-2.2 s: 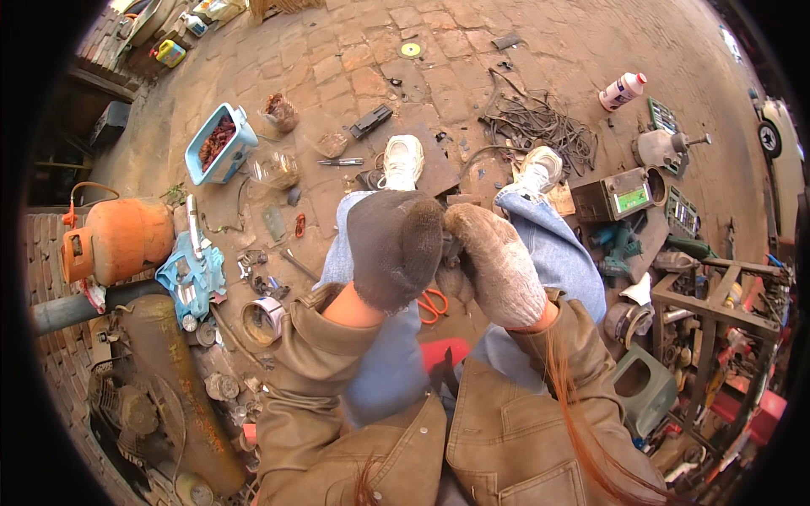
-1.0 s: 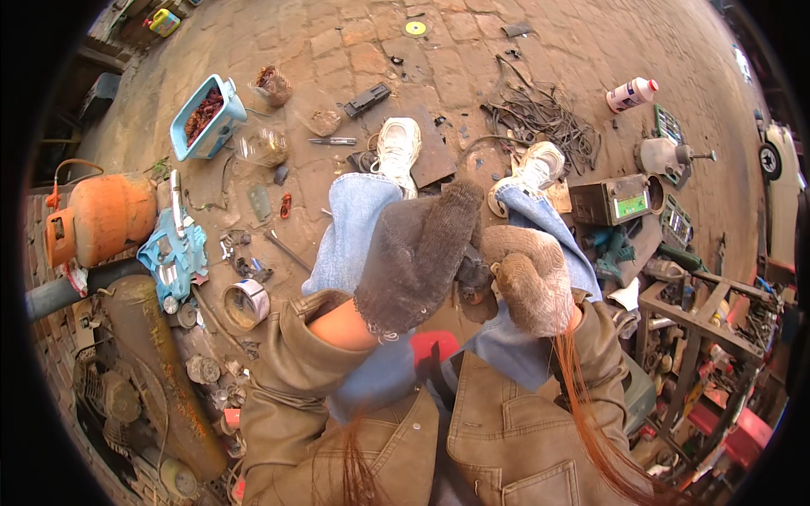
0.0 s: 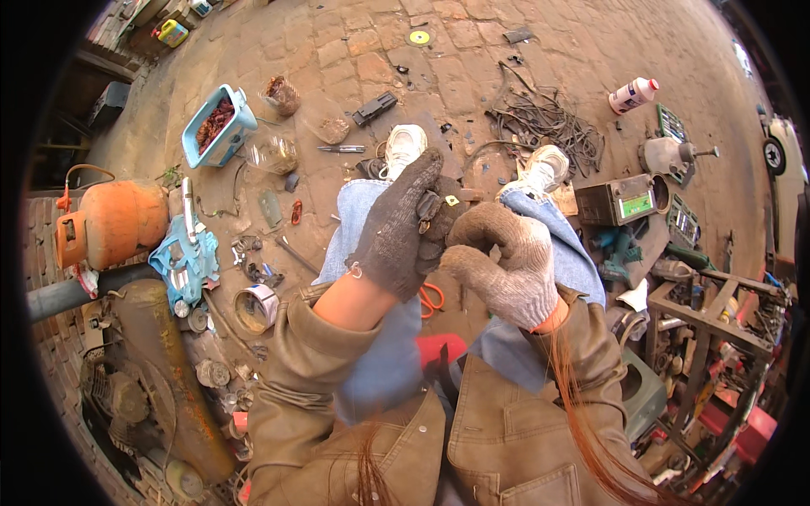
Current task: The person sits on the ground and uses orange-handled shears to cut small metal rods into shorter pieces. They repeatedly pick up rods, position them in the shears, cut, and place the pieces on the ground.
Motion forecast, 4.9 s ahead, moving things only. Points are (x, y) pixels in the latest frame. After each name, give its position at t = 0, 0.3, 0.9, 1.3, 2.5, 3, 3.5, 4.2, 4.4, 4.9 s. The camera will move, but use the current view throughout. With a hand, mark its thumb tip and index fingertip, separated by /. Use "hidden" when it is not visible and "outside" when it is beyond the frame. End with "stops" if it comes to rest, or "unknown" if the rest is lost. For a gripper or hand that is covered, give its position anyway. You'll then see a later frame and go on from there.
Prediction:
small black plastic connector part: (432, 207) (430, 201) (452, 211) (451, 214) (467, 214) (483, 205) (467, 231) (472, 216) (472, 207) (489, 197)
left hand: (428, 147)/(452, 178) (420, 145)/(437, 168) (440, 174)/(459, 189) (446, 159)/(466, 198) (464, 172)/(470, 211) (473, 182)/(468, 180) (471, 199)/(481, 226) (464, 173)/(481, 211) (457, 156)/(479, 194) (456, 146)/(481, 209)
right hand: (440, 278)/(455, 253) (415, 256)/(450, 239) (436, 256)/(445, 242) (463, 220)/(473, 201) (486, 211)/(480, 224) (498, 188)/(496, 218) (478, 233)/(472, 225) (495, 203)/(477, 211) (501, 197)/(482, 207) (502, 186)/(501, 215)

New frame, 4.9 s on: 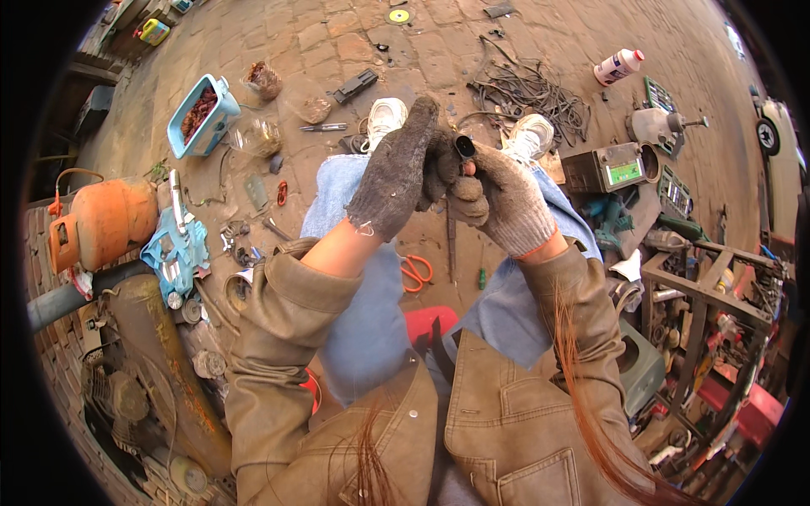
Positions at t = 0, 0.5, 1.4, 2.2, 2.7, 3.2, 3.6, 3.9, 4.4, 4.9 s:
small black plastic connector part: (461, 149) (446, 113) (414, 138) (414, 138) (414, 138) (414, 138) hidden hidden hidden hidden
rusty hammer: (452, 229) (452, 229) (446, 158) (452, 185) (430, 132) (439, 138) (434, 146) stops
left hand: (425, 102)/(456, 165) (301, 103)/(328, 101) (261, 115)/(280, 130) (283, 124)/(308, 130) (289, 120)/(310, 136) (298, 115)/(320, 140) (314, 114)/(341, 142) (427, 231)/(411, 222) (443, 301)/(425, 293) (442, 299)/(425, 289)
right hand: (476, 142)/(477, 170) (463, 116)/(455, 121) (444, 171)/(458, 172) (445, 202)/(438, 219) (427, 165)/(434, 183) (434, 172)/(433, 189) (429, 181)/(431, 199) (427, 178)/(430, 196) (437, 177)/(435, 198) (434, 182)/(436, 199)

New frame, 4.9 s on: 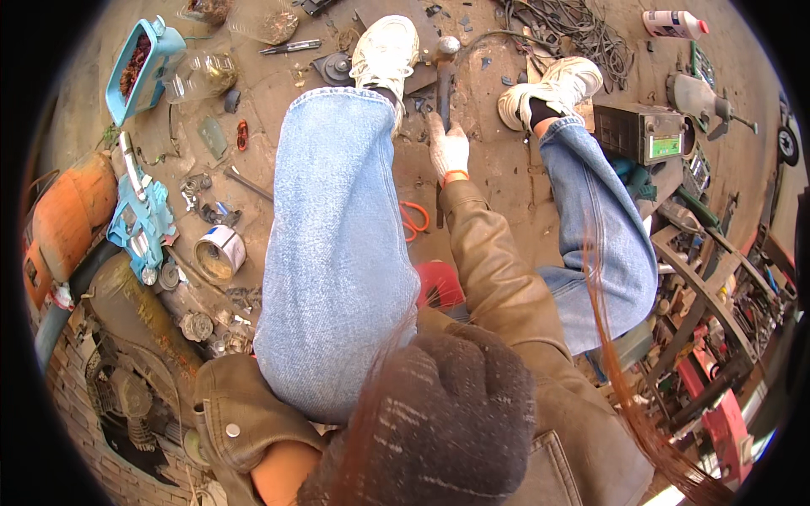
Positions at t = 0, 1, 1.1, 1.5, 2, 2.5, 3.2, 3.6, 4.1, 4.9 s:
rusty hammer: (444, 82) (532, 88) (454, 86) (528, 68) (532, 61) (533, 39) (434, 80) (483, 67) (494, 70) (492, 60)
left hand: (459, 367)/(438, 354) (410, 349)/(401, 327) (414, 338)/(398, 310) (404, 315)/(380, 292) (391, 297)/(371, 266) (330, 264)/(317, 240) (334, 244)/(292, 207) (331, 245)/(291, 207) (318, 244)/(279, 205) (308, 234)/(270, 197)
right hand: (436, 113)/(437, 132) (493, 113)/(470, 126) (453, 114)/(448, 128) (481, 102)/(467, 116) (485, 104)/(469, 123) (491, 87)/(478, 105) (423, 97)/(441, 116) (452, 100)/(457, 117) (465, 106)/(468, 116) (488, 102)/(472, 123)

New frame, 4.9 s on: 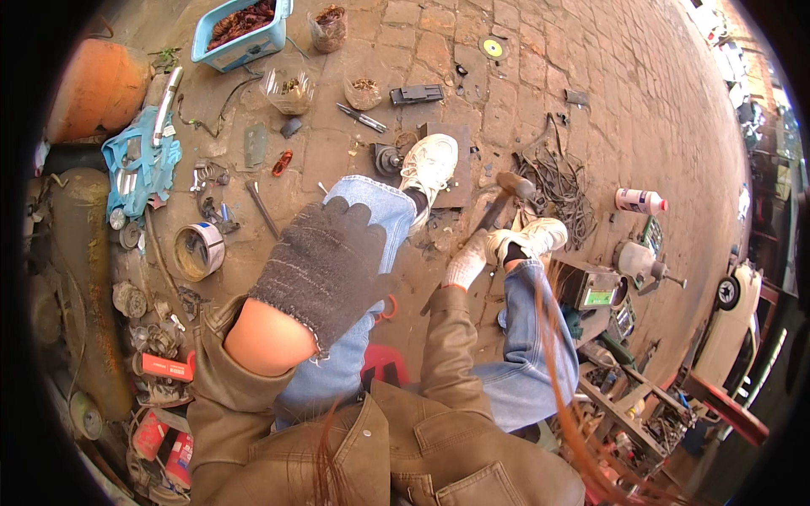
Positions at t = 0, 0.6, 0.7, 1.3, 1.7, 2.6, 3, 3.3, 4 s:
small black plastic connector part: hidden hidden hidden hidden hidden (515, 352) (529, 374) (462, 218) (471, 219)
rusty hammer: (497, 206) (539, 222) (529, 238) (459, 257) (456, 263) stops
left hand: (391, 281)/(368, 242) (389, 288)/(369, 249) (386, 286)/(367, 246) (377, 277)/(360, 239) (371, 275)/(360, 241) (546, 314)/(511, 319) (568, 329)/(525, 348) (459, 181)/(480, 222) (458, 210)/(453, 184)
right hand: (481, 236)/(461, 247) (478, 241)/(500, 237) (465, 237)/(492, 235) (437, 269)/(435, 286) (444, 198)/(461, 189) (495, 380)/(517, 351) (510, 397)/(529, 365) (400, 267)/(406, 267) (348, 295)/(351, 291)

